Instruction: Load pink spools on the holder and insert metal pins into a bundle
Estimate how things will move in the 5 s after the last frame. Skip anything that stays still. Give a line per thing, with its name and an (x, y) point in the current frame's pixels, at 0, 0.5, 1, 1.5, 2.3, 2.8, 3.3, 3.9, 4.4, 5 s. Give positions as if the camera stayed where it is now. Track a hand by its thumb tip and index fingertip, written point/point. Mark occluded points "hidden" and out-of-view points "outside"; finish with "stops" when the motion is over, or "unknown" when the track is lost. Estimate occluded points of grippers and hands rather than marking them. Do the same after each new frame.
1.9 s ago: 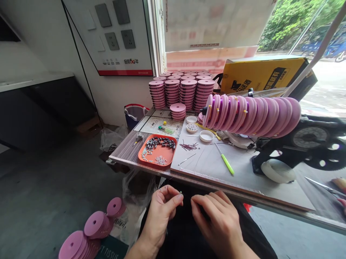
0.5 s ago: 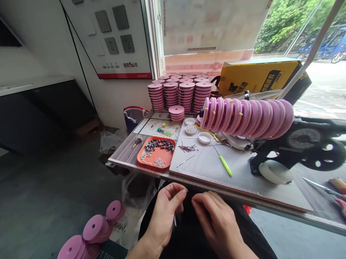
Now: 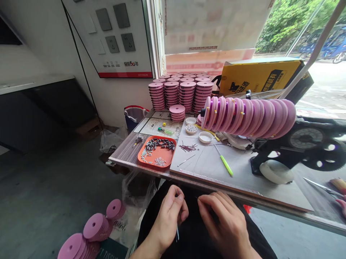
small teal-tipped sleeve piece: (178, 234) (176, 236) (180, 243) (175, 236) (169, 227) hidden hidden hidden hidden hidden
left hand: (185, 192)/(184, 203) (189, 199)/(184, 206) (187, 198)/(187, 209) (190, 198)/(189, 201) (177, 188)/(175, 195) (182, 196)/(181, 205) (183, 202)/(184, 209) (175, 187)/(174, 189) (178, 188)/(175, 185) (185, 195)/(191, 209)
right hand: (203, 201)/(199, 207) (202, 199)/(199, 205) (199, 197)/(197, 207) (197, 199)/(194, 202) (203, 204)/(198, 208) (207, 204)/(204, 208) (202, 203)/(197, 209) (198, 214)/(202, 232) (190, 209)/(190, 217) (203, 199)/(200, 207)

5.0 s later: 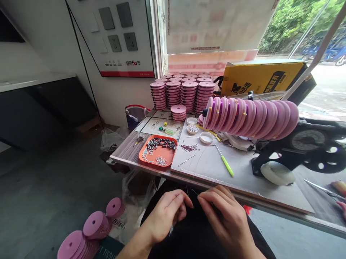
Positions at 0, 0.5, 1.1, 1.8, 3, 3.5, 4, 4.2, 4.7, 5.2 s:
bundle of metal pins with blue beads: (139, 139) (139, 139) (139, 139) (139, 139) (139, 139) (137, 142) (154, 160) (171, 177) (186, 190) (184, 194)
left hand: (186, 195)/(191, 209) (193, 207)/(195, 228) (194, 211)/(193, 219) (190, 200)/(190, 205) (141, 173)/(139, 170) (136, 142)/(134, 141) (160, 163)/(158, 166) (180, 188)/(177, 187) (193, 197)/(195, 196) (194, 196)/(191, 204)

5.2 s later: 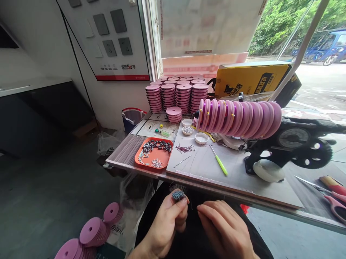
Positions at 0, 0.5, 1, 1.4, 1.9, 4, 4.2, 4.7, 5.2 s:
bundle of metal pins with blue beads: (178, 195) (178, 194) (177, 198) (176, 199) (142, 175) (163, 199) (143, 164) (155, 147) (161, 197)
left hand: (188, 197)/(186, 205) (187, 199)/(187, 205) (188, 197)/(185, 207) (187, 198)/(186, 205) (157, 171)/(157, 181) (180, 197)/(176, 205) (154, 164)/(155, 165) (159, 154)/(159, 155) (179, 202)/(178, 199)
right hand: (204, 213)/(197, 212) (204, 206)/(197, 207) (201, 201)/(197, 208) (196, 206)/(192, 208) (208, 212)/(208, 227) (191, 215)/(190, 220) (189, 211)/(189, 218) (188, 203)/(188, 207) (194, 201)/(192, 206)

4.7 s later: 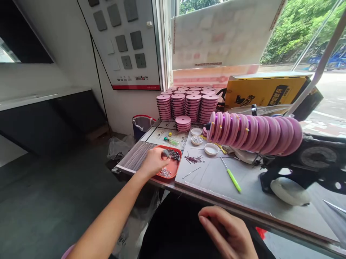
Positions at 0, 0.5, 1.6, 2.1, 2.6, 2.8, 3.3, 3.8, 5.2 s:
bundle of metal pins with blue beads: (165, 154) (171, 207) (179, 208) (178, 199) (195, 205) (196, 206) (195, 205) (186, 204) (184, 207)
small black sleeve piece: hidden (188, 212) (196, 212) hidden hidden hidden hidden hidden hidden
left hand: (170, 162)/(169, 163) (190, 214)/(188, 211) (195, 216)/(194, 213) (194, 204)/(191, 210) (206, 217)/(207, 212) (208, 220)/(208, 214) (203, 215)/(205, 213) (196, 210)/(188, 221) (200, 211)/(193, 215)
right hand: (200, 218)/(200, 222) (207, 215)/(204, 222) (204, 217)/(198, 218) (214, 219)/(211, 226) (311, 190)/(316, 196) (313, 185)/(319, 194) (282, 223)/(279, 221) (211, 228)/(205, 229) (211, 218)/(207, 225)

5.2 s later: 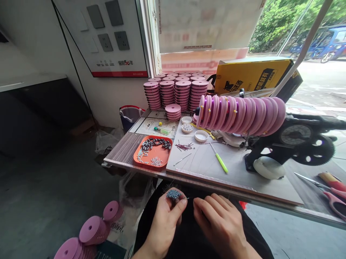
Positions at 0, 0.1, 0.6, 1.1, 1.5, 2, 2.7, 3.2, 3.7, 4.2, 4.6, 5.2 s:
bundle of metal pins with blue beads: (174, 194) (172, 196) (172, 194) (175, 199) (177, 204) (174, 198) (158, 182) (138, 181) (170, 187) (173, 192) (176, 205) (170, 192)
left hand: (189, 196)/(182, 201) (190, 197)/(184, 201) (189, 196)/(186, 200) (195, 202)/(192, 201) (196, 203)/(193, 204) (192, 199)/(189, 202) (170, 181)/(169, 190) (149, 174)/(147, 186) (181, 188)/(180, 195) (184, 193)/(182, 200) (183, 201)/(187, 207) (178, 192)/(183, 206)
right hand: (199, 201)/(195, 208) (198, 202)/(194, 208) (198, 202)/(194, 205) (196, 197)/(196, 207) (198, 196)/(198, 205) (198, 202)/(199, 203) (195, 205)/(193, 217) (199, 206)/(193, 218) (197, 203)/(192, 208) (193, 203)/(187, 208) (198, 197)/(195, 201) (195, 207)/(196, 219)

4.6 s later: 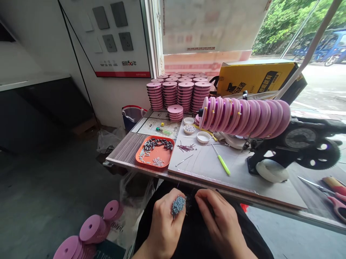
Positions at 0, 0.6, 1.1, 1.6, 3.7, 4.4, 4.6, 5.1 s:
bundle of metal pins with blue beads: (178, 205) (173, 192) (130, 174) (174, 193) (194, 194) (230, 178) (254, 177) (283, 191)
left hand: (185, 201)/(189, 208) (181, 192)/(186, 207) (146, 167)/(141, 183) (197, 198)/(195, 202) (208, 198)/(202, 192) (244, 184)/(244, 188) (272, 182)/(267, 176) (277, 201)/(281, 176)
right hand: (201, 198)/(197, 202) (198, 208)/(198, 220) (206, 213)/(212, 236) (204, 206)/(202, 216) (229, 186)/(219, 187) (278, 187)/(277, 185) (290, 196)/(279, 183) (292, 202)/(266, 184)

